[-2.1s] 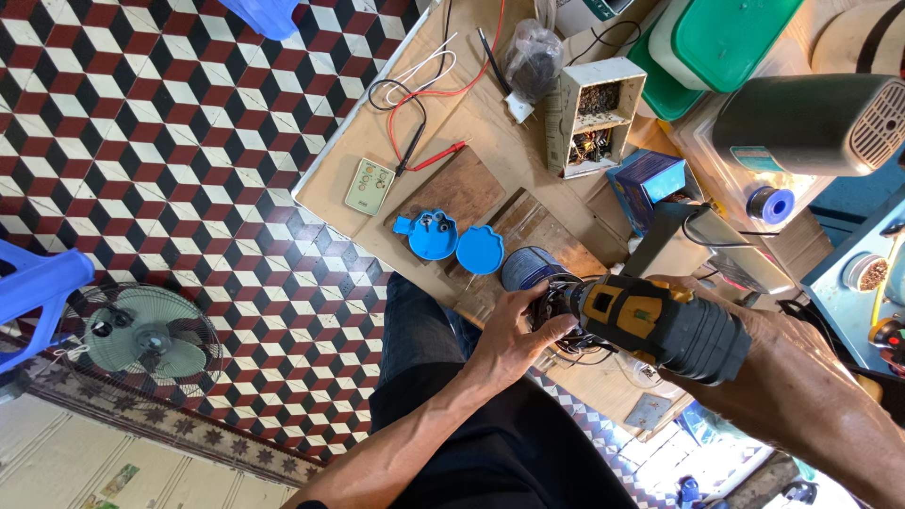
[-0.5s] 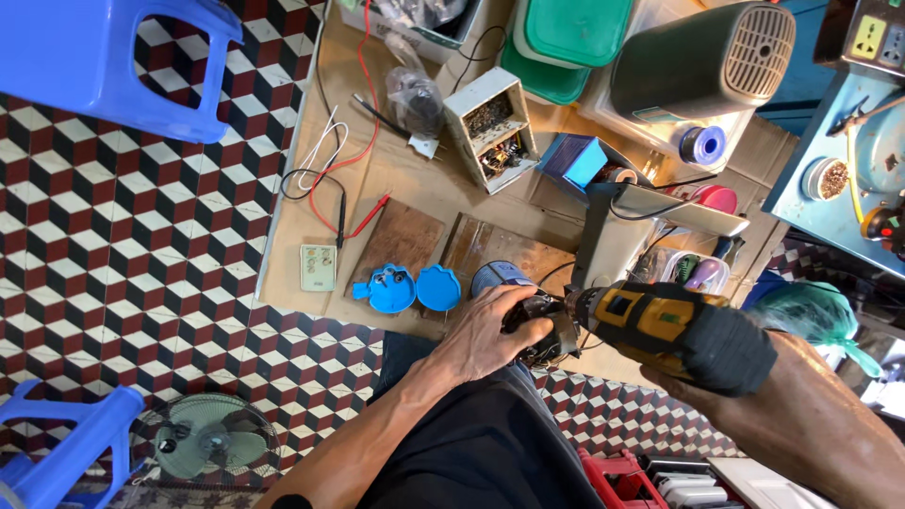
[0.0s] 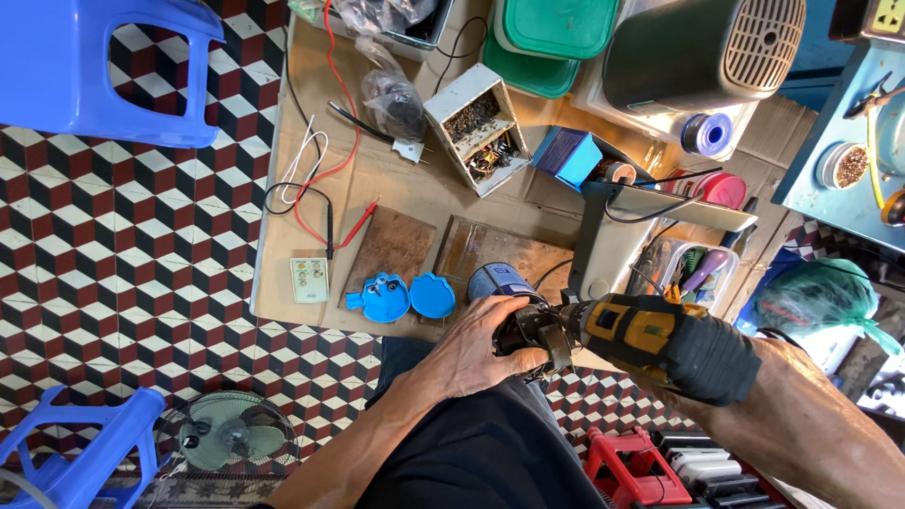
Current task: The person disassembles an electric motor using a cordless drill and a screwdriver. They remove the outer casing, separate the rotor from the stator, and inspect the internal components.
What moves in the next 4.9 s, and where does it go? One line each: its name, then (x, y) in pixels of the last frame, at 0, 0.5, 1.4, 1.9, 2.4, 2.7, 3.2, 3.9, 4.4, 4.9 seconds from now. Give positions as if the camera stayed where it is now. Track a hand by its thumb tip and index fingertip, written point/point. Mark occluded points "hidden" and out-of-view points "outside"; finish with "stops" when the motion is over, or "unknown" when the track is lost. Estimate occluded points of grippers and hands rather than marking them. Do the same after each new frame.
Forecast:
yellow and black cordless drill: (665, 344) (652, 360) (633, 340) (637, 328) (638, 330) (639, 333) (630, 328) (832, 480) (755, 347) (756, 252)
electric fan motor with attached beige stand: (534, 336) (533, 342) (530, 340) (532, 340) (533, 341) (533, 340) (530, 339) (518, 319) (502, 314) (500, 316)
left hand: (542, 364)/(521, 301) (539, 366)/(523, 303) (541, 363)/(521, 294) (539, 362)/(523, 297) (540, 363)/(522, 297) (540, 362)/(522, 297) (538, 358)/(519, 293) (502, 319)/(503, 270) (476, 307)/(459, 266) (508, 359)/(483, 284)
right hand: (662, 392)/(665, 375) (694, 416)/(671, 315) (657, 380)/(635, 295) (649, 373)/(636, 295) (655, 374)/(644, 300) (646, 375)/(640, 307) (655, 377)/(644, 307) (774, 474)/(779, 457) (748, 329)/(738, 317) (738, 236)/(721, 226)

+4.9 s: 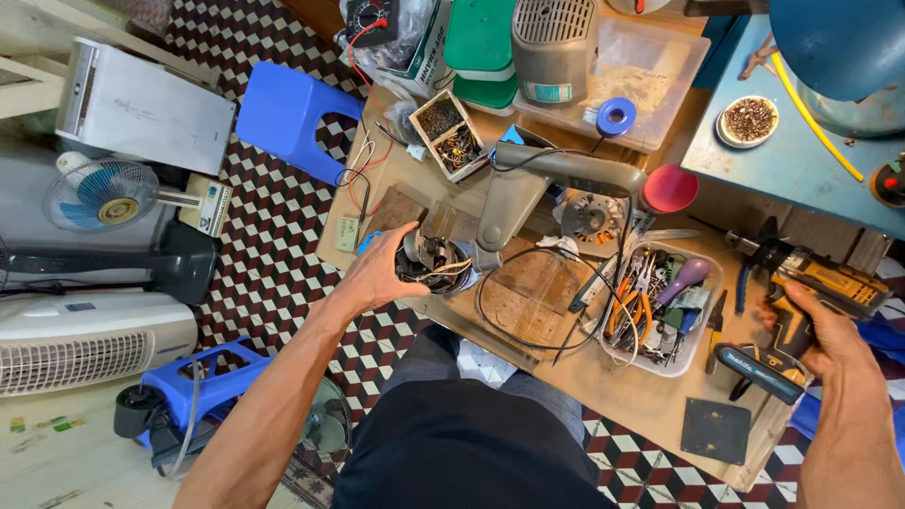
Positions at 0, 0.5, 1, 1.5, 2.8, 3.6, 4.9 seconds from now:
electric fan motor with attached beige stand: (434, 262) (431, 261) (445, 263) (448, 263) (440, 234) (435, 206) (461, 235)
left hand: (425, 292)/(414, 222) (421, 298)/(402, 212) (425, 302)/(420, 221) (430, 304)/(422, 216) (429, 266)/(417, 184) (422, 244)/(434, 175) (451, 246)/(463, 227)
right hand: (780, 274)/(771, 271) (673, 330)/(682, 321) (467, 306)/(481, 286) (467, 300)/(480, 282) (465, 283)/(472, 267) (467, 286)/(486, 271) (456, 260)/(455, 257)

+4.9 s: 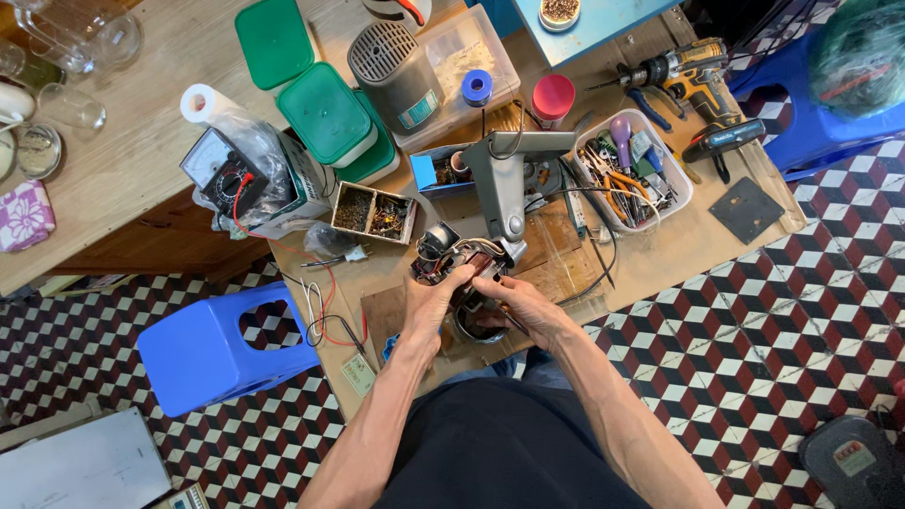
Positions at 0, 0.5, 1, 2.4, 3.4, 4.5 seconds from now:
electric fan motor with attached beige stand: (460, 264) (474, 263) (494, 253) (507, 241) stops
left hand: (468, 270)/(457, 256) (486, 259)/(486, 255) (504, 248)/(489, 242) (509, 238)/(497, 238) (510, 240)/(503, 234) (513, 244)/(497, 235)
right hand: (480, 280)/(471, 287) (492, 279)/(495, 291) (514, 267)/(505, 287) (576, 291)/(573, 293) (585, 279)/(589, 299) (526, 251)/(522, 267)

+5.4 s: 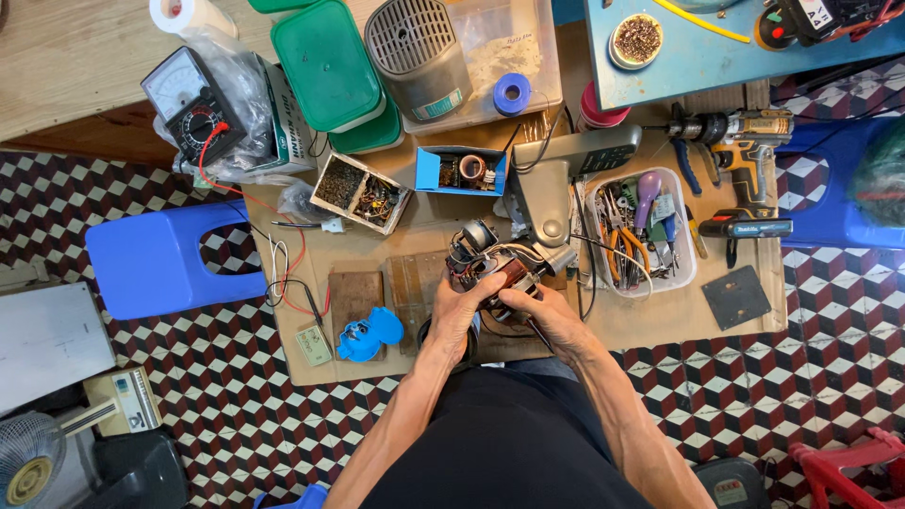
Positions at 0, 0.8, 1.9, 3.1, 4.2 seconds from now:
electric fan motor with attached beige stand: (495, 266) (506, 274) (498, 272) (502, 266) (478, 246)
left hand: (497, 281)/(483, 258) (508, 292)/(507, 277) (504, 291)/(494, 275) (490, 279)/(496, 265) (493, 269)/(472, 265)
right hand: (506, 296)/(501, 294) (519, 300)/(508, 287) (512, 303)/(504, 293) (523, 289)/(516, 280) (503, 281)/(483, 269)

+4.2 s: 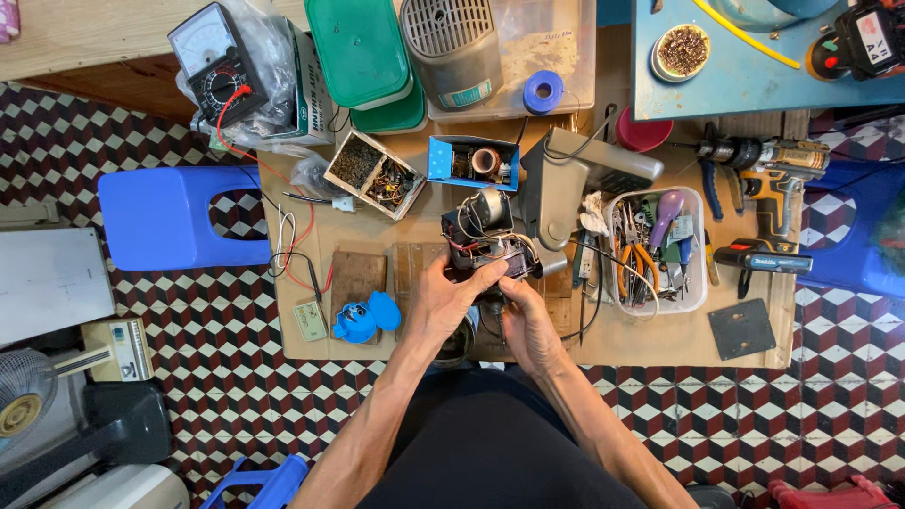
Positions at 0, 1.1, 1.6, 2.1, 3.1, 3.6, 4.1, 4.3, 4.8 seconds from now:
electric fan motor with attached beige stand: (488, 243) (484, 316) (482, 325) (490, 326) (493, 330) stops
left hand: (500, 269)/(479, 261) (477, 357)/(445, 296) (479, 358)/(451, 302) (488, 364)/(424, 320) (465, 338)/(464, 327) (455, 333)/(454, 323) (488, 299)/(499, 292) (496, 303)/(503, 297) (494, 292)/(501, 290)
right hand: (509, 282)/(490, 267) (482, 358)/(477, 338) (562, 321)/(572, 281) (490, 349)/(514, 281) (486, 366)/(515, 291) stops

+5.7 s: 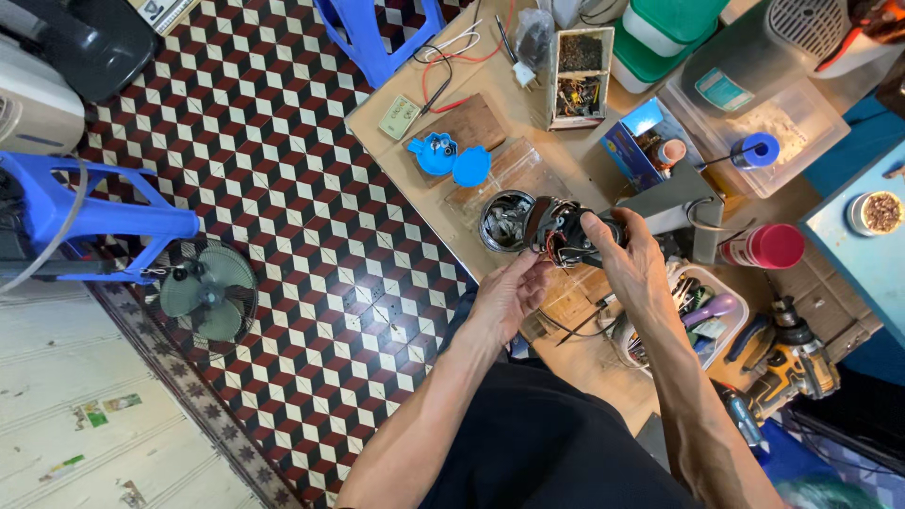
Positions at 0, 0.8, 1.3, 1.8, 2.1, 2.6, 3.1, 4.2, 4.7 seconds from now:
electric fan motor with attached beige stand: (568, 233) (566, 230) (566, 227) (582, 214) (591, 212) (595, 212) (604, 205) (601, 202) (590, 210)
left hand: (529, 252)/(541, 260) (547, 274)/(556, 276) (563, 267)/(570, 269) (581, 249)/(584, 244) (583, 251)/(582, 243) (594, 247)/(602, 247) (606, 246)/(609, 238) (612, 231)/(616, 235) (601, 238)/(607, 240)
right hand: (590, 218)/(614, 212) (582, 217)/(610, 216) (579, 210)/(608, 209) (600, 190)/(617, 193) (610, 188)/(620, 194) (617, 189)/(629, 194) (622, 178)/(632, 184) (617, 172)/(624, 182) (609, 180)/(623, 190)

